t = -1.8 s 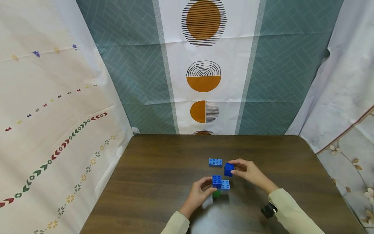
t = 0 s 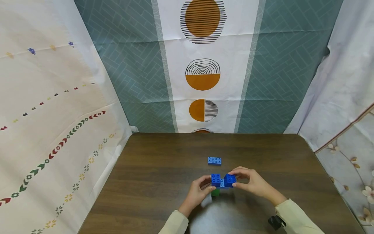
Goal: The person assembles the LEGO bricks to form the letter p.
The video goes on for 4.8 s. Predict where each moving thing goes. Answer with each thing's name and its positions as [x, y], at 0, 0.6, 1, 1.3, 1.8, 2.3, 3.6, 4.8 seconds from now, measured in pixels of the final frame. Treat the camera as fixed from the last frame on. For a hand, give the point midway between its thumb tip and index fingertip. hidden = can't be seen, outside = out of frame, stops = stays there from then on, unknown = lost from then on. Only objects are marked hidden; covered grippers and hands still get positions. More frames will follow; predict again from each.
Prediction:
right hand: [229, 180] [226, 180] [227, 179] [228, 173] [225, 159] [219, 157] [217, 162] [218, 158]

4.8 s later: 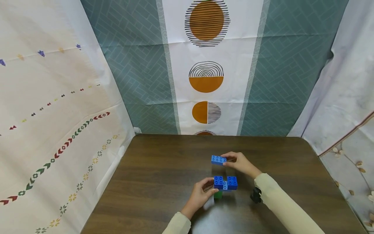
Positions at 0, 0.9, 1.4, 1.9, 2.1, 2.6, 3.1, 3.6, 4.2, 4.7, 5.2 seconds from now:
light blue 2x4 LEGO brick: [219, 160] [222, 164] [224, 171] [224, 176] stops
right hand: [221, 160] [225, 164] [226, 170] [226, 176] [227, 178] [225, 179] [223, 180] stops

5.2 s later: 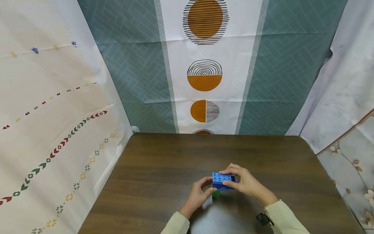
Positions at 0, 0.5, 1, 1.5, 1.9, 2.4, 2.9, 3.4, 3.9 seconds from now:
green and blue LEGO assembly: [217, 187] [218, 187] [218, 187] [216, 185] [214, 184] [213, 183] stops
dark blue square LEGO brick: [233, 180] [233, 181] [232, 183] [230, 179] [226, 175] [224, 172] stops
light blue 2x4 LEGO brick: [222, 178] [222, 178] [222, 178] [220, 172] [217, 167] [215, 164] stops
left hand: [214, 184] [215, 184] [213, 185] [211, 181] [208, 177] stops
right hand: [220, 179] [223, 178] [232, 181] [231, 177] [228, 173] [226, 170] [224, 171] stops

